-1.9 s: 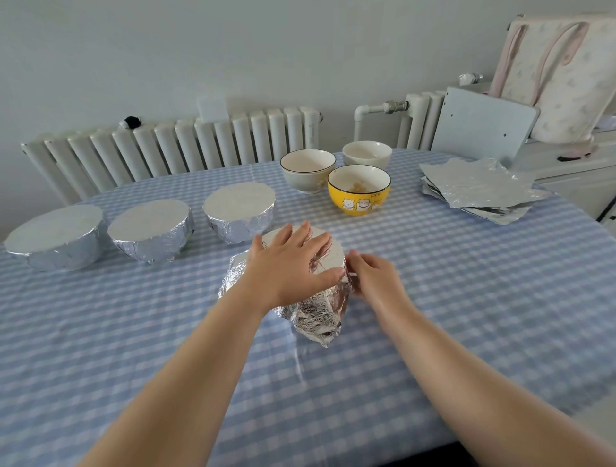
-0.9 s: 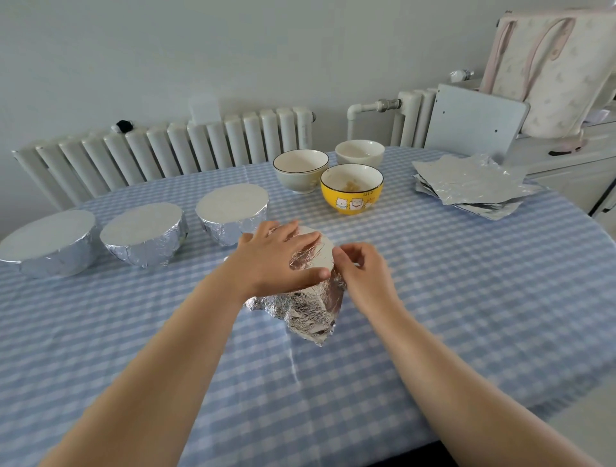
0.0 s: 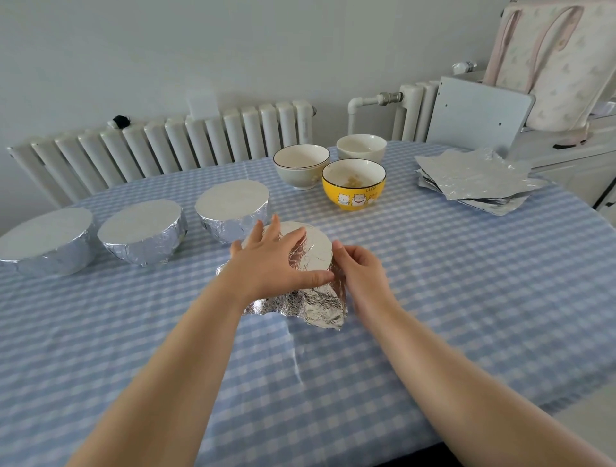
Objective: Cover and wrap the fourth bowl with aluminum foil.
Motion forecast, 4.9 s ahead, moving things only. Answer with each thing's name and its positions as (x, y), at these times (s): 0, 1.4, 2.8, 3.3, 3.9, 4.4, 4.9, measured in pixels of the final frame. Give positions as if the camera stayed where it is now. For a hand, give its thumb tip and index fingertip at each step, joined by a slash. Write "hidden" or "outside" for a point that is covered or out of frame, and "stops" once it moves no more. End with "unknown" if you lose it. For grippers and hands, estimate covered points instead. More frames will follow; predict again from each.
left hand: (333, 276)/(304, 225) (316, 281)/(286, 232) (320, 272)/(284, 229) (321, 269)/(285, 227) (317, 275)/(268, 218) (305, 284)/(257, 224) (308, 283)/(256, 226)
right hand: (331, 240)/(328, 255) (323, 253)/(328, 252) (318, 258)/(315, 252) (342, 250)/(319, 234) (319, 241)/(317, 226) (335, 242)/(325, 241) (331, 241)/(329, 250)

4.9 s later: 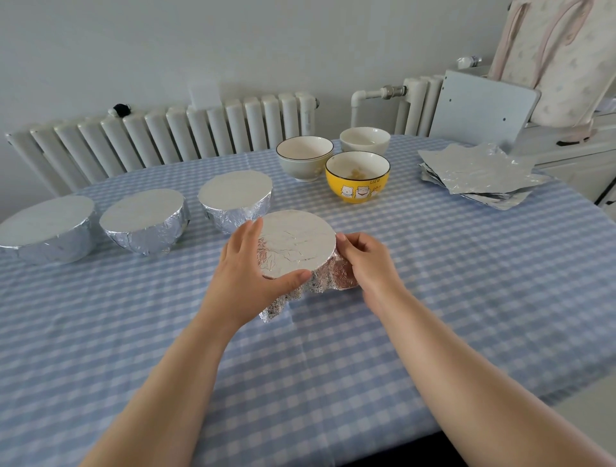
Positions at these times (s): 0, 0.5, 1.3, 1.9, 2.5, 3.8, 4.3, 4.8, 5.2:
left hand: (313, 273)/(260, 216) (311, 272)/(262, 216) (310, 272)/(262, 216) (311, 272)/(261, 217) (316, 267)/(252, 227) stops
right hand: (336, 232)/(333, 241) (333, 235)/(331, 239) (335, 235)/(332, 236) (336, 236)/(335, 263) (338, 236)/(331, 236) (337, 238)/(336, 237) (344, 242)/(331, 250) (339, 254)/(322, 250) (330, 230)/(314, 259)

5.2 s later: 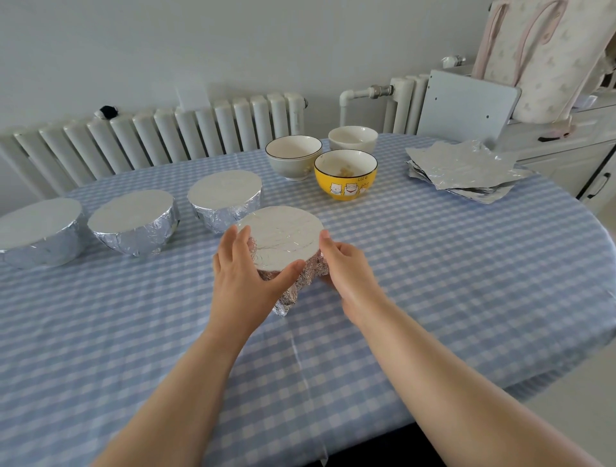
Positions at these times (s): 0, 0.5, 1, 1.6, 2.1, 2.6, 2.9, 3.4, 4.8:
left hand: (303, 263)/(245, 224) (271, 249)/(244, 236) (279, 257)/(237, 229) (280, 258)/(236, 226) (280, 257)/(238, 227) (281, 257)/(236, 226) stops
right hand: (319, 226)/(303, 255) (314, 228)/(311, 238) (331, 231)/(325, 246) (324, 238)/(321, 249) (329, 246)/(323, 248) (330, 248)/(325, 247) (326, 247)/(325, 249) (322, 266)/(317, 251) (317, 222)/(310, 226)

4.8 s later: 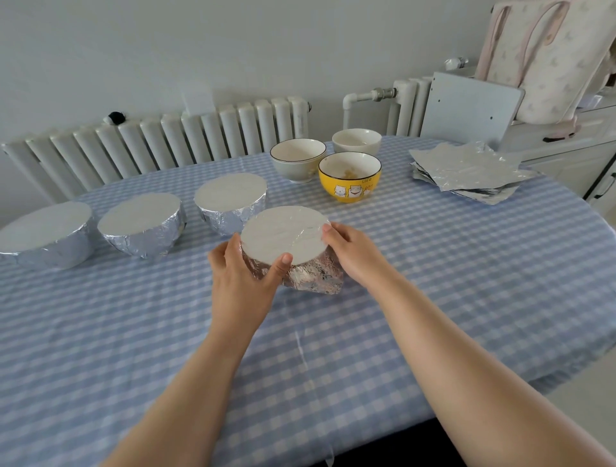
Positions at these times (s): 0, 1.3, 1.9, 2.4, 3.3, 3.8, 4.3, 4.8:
left hand: (291, 257)/(242, 229) (293, 256)/(244, 229) (292, 256)/(244, 228) (296, 255)/(253, 226) (279, 251)/(235, 229) (290, 256)/(240, 226) stops
right hand: (322, 224)/(315, 228) (336, 238)/(333, 232) (336, 243)/(333, 234) (337, 256)/(327, 225) (326, 227)/(326, 234) (331, 235)/(328, 245) (332, 236)/(327, 244) (333, 241)/(328, 237)

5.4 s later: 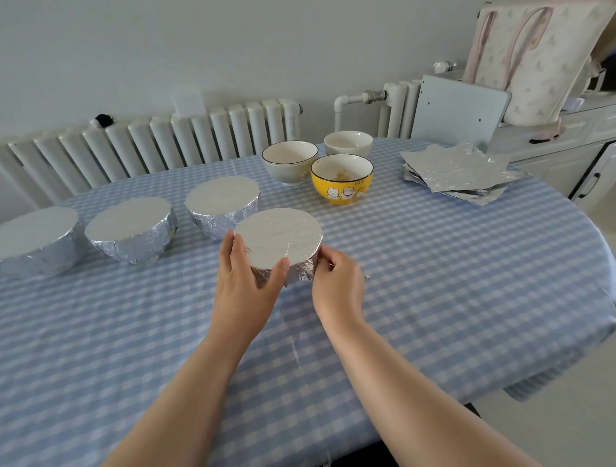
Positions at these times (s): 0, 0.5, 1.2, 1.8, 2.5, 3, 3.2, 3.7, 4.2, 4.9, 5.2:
left hand: (286, 260)/(235, 231) (286, 259)/(237, 232) (288, 262)/(233, 233) (288, 262)/(233, 232) (268, 250)/(227, 222) (284, 262)/(230, 222) (286, 260)/(228, 224) (286, 259)/(227, 225) (286, 259)/(229, 225) (292, 253)/(235, 227) (293, 261)/(229, 231)
right hand: (328, 258)/(306, 251) (331, 254)/(306, 252) (313, 222)/(316, 242) (317, 226)/(301, 243) (329, 208)/(321, 227) (322, 230)/(319, 245) (327, 233)/(319, 249) (327, 237)/(319, 249) (325, 245)/(322, 243) (319, 248)/(305, 268) (322, 228)/(310, 257)

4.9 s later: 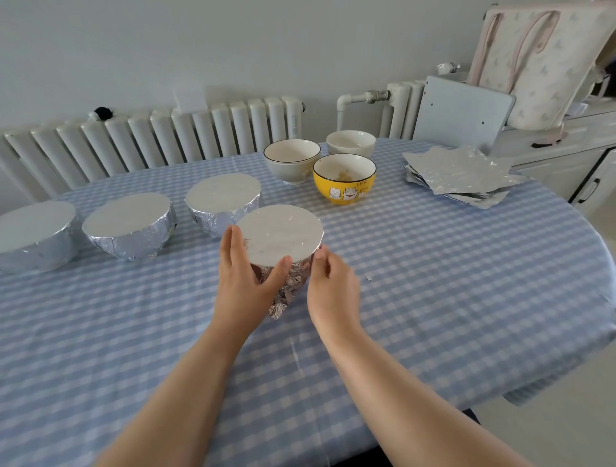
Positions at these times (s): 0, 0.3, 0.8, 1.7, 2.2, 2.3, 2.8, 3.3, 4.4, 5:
left hand: (295, 253)/(237, 226) (296, 261)/(231, 230) (289, 248)/(232, 218) (288, 251)/(226, 221) (287, 251)/(226, 221) (287, 251)/(226, 221) (291, 250)/(233, 223) (273, 254)/(240, 233) stops
right hand: (322, 248)/(308, 268) (325, 229)/(313, 258) (326, 222)/(326, 255) (324, 227)/(316, 246) (324, 234)/(318, 241) (325, 235)/(323, 239) (339, 238)/(322, 238) (320, 223)/(312, 234) (316, 230)/(306, 245) (322, 237)/(319, 232)

